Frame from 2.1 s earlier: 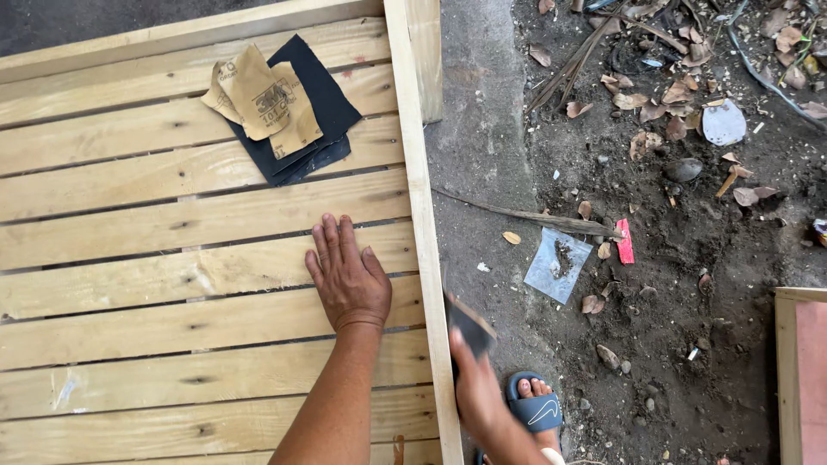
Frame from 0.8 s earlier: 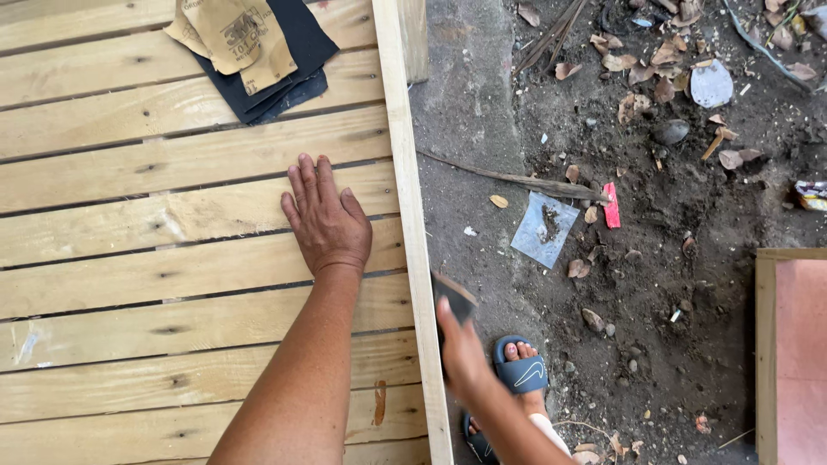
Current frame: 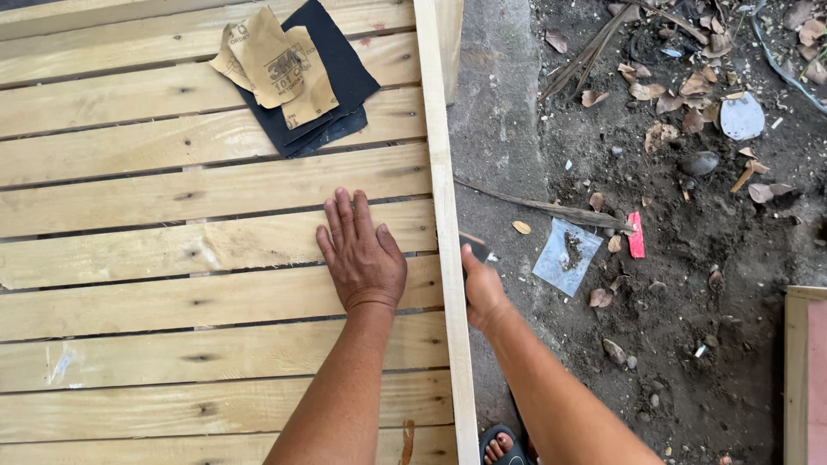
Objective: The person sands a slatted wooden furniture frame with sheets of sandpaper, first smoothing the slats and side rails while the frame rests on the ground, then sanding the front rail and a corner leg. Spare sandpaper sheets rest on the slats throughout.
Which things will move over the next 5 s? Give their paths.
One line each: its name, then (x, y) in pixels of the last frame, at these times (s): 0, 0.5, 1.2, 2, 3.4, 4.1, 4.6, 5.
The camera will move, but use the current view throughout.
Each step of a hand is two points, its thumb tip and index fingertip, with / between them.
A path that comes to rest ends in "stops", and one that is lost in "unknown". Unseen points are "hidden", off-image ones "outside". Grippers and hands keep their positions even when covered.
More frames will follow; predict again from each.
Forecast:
folded black sandpaper sheet: (474, 249) (475, 239) (489, 282) (476, 234) (472, 269) (460, 199) (461, 172) (461, 164)
left hand: (382, 226)/(356, 190) (386, 229)/(359, 195) (386, 228)/(361, 194) (408, 177)/(402, 131) (415, 145)/(396, 119) stops
right hand: (462, 246)/(434, 260) (464, 233)/(441, 254) (482, 270)/(464, 254) (468, 233)/(444, 262) (471, 255)/(441, 264) (456, 194)/(427, 217) (458, 170)/(426, 184) (449, 162)/(443, 130)

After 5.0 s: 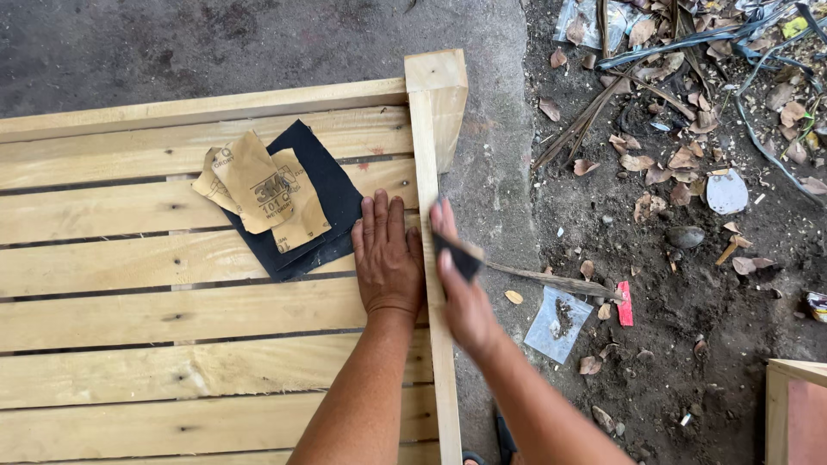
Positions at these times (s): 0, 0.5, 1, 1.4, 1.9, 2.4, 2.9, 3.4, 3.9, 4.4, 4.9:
folded black sandpaper sheet: (456, 254) (449, 249) (456, 224) (472, 274) (468, 274) (467, 238) (463, 192) (452, 179) (463, 225) (472, 235) (474, 256)
stack of black and tan sandpaper sheets: (282, 200) (282, 200) (282, 200) (282, 200) (282, 200) (282, 200) (282, 200) (273, 200) (222, 199) stops
left hand: (411, 227)/(392, 197) (413, 224)/(396, 195) (418, 225)/(398, 195) (416, 236)/(398, 206) (416, 242)/(398, 211) (421, 243)/(403, 213) (421, 240)/(404, 209) (395, 239)/(395, 194) (351, 221)/(323, 192) (358, 220)/(330, 191) (361, 227)/(333, 198)
right hand: (444, 256)/(439, 216) (436, 258)/(447, 209) (441, 237)/(443, 193) (466, 272)/(448, 264) (457, 270)/(432, 289) (452, 228)/(429, 239) (447, 184)/(447, 148) (425, 232)/(408, 194) (441, 289)/(424, 261) (451, 292)/(438, 272) (466, 316)/(440, 294)

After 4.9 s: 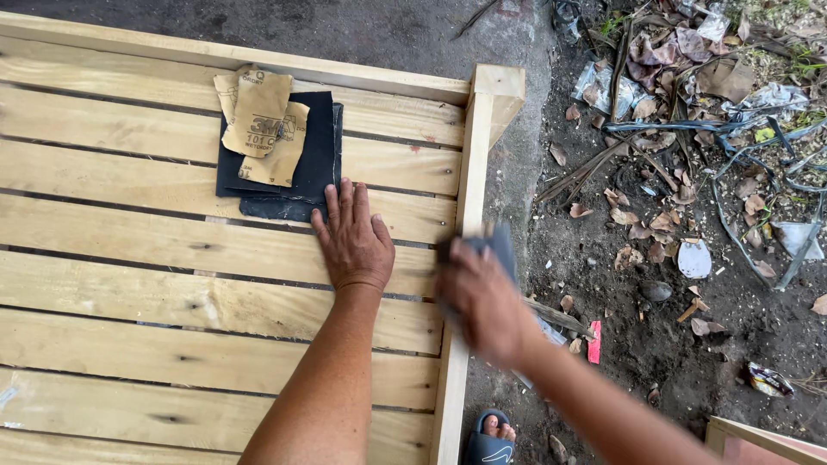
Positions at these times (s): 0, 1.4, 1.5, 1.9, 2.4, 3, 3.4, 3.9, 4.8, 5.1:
folded black sandpaper sheet: (478, 262) (476, 380) (482, 344) (480, 342) (481, 247) (464, 245) (466, 235) (475, 210) (478, 175) (474, 302)
left hand: (377, 215)/(356, 182) (386, 219)/(365, 186) (386, 219)/(365, 187) (385, 222)/(365, 188) (382, 231)/(362, 198) (379, 245)/(358, 211) (379, 242)/(358, 208) (380, 239)/(360, 205) (368, 238)/(347, 205) (364, 240)/(343, 207)
right hand: (459, 316)/(439, 292) (448, 428)/(428, 408) (473, 399)/(443, 390) (476, 378)/(442, 366) (462, 286)/(442, 241) (433, 296)/(441, 248) (448, 272)/(451, 225) (463, 260)/(455, 204) (464, 181)/(482, 160) (462, 293)/(469, 268)

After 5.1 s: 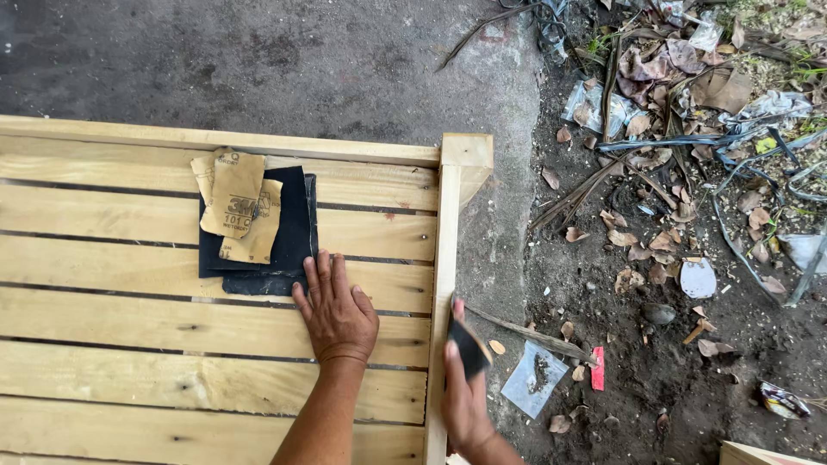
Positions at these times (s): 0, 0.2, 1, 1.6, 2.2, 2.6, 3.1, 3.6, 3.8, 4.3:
folded black sandpaper sheet: (467, 346) (466, 210) (457, 300) (447, 285) (442, 373) (436, 383) (434, 418) (439, 433) (434, 395) (440, 361)
left hand: (356, 286)/(334, 254) (354, 292)/(333, 257) (402, 207)/(358, 177) (399, 202)/(354, 172) (396, 185)/(351, 156) (403, 191)/(368, 158) (410, 187)/(371, 158) (416, 181)/(372, 154) (415, 183)/(372, 154) (416, 197)/(373, 168)
right hand: (453, 340)/(461, 309) (449, 219)/(468, 195) (448, 293)/(441, 286) (438, 287)/(430, 281) (435, 361)/(429, 338) (433, 374)/(419, 367) (458, 393)/(461, 370) (448, 405)/(456, 377) (424, 385)/(403, 387) (439, 348)/(424, 347)

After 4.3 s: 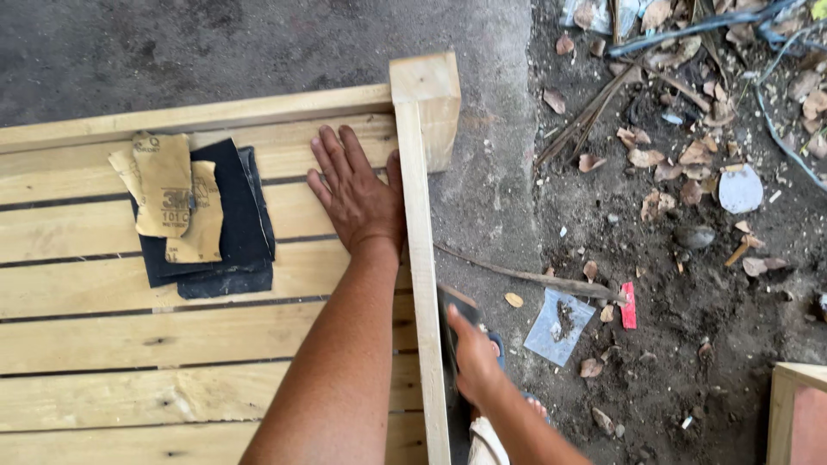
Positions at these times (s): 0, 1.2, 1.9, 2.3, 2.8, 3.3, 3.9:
folded black sandpaper sheet: (455, 323) (456, 191) (469, 217) (477, 227) (470, 203) (466, 199) (475, 207)
left hand: (395, 152)/(341, 126) (408, 181)/(355, 155) (414, 188)/(360, 162) (417, 184)/(363, 158) (417, 184)/(363, 159) (413, 187)/(361, 161) (418, 181)/(364, 155)
right hand: (451, 310)/(437, 311) (436, 193)/(418, 206) (448, 210)/(431, 209) (457, 212)/(441, 218) (453, 197)/(439, 216) (440, 203)/(428, 215) (457, 205)/(447, 220)

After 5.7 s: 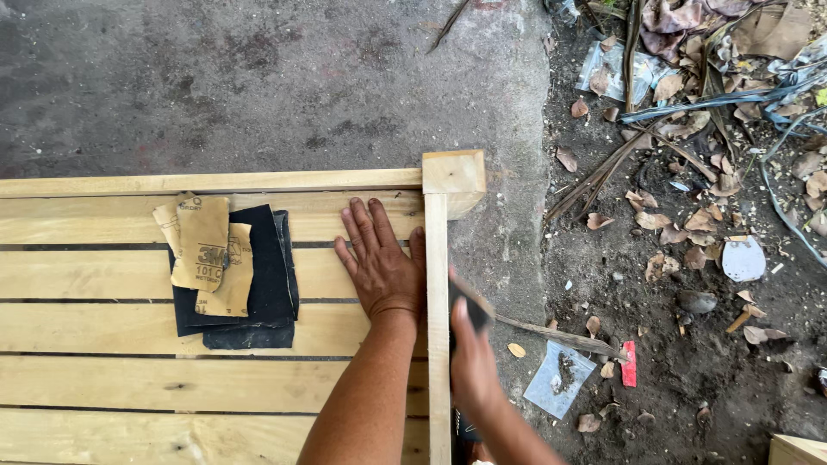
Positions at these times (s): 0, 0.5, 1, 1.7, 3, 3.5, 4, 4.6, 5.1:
folded black sandpaper sheet: (468, 304) (456, 350) (448, 406) (443, 325) (446, 333) (450, 320) (456, 301) (466, 290) (468, 264)
left hand: (417, 228)/(368, 201) (406, 217)/(359, 189) (393, 231)/(361, 199) (390, 223)/(359, 193) (396, 228)/(365, 197) (402, 238)/(371, 208) (407, 240)/(376, 210) (412, 255)/(380, 225) (413, 247)/(382, 219)
right hand: (464, 304)/(456, 298) (454, 348)/(443, 318) (444, 396)/(436, 359) (438, 323)/(420, 310) (451, 324)/(431, 332) (452, 319)/(429, 329) (453, 304)/(429, 314) (442, 286)/(436, 274) (460, 241)/(439, 247)

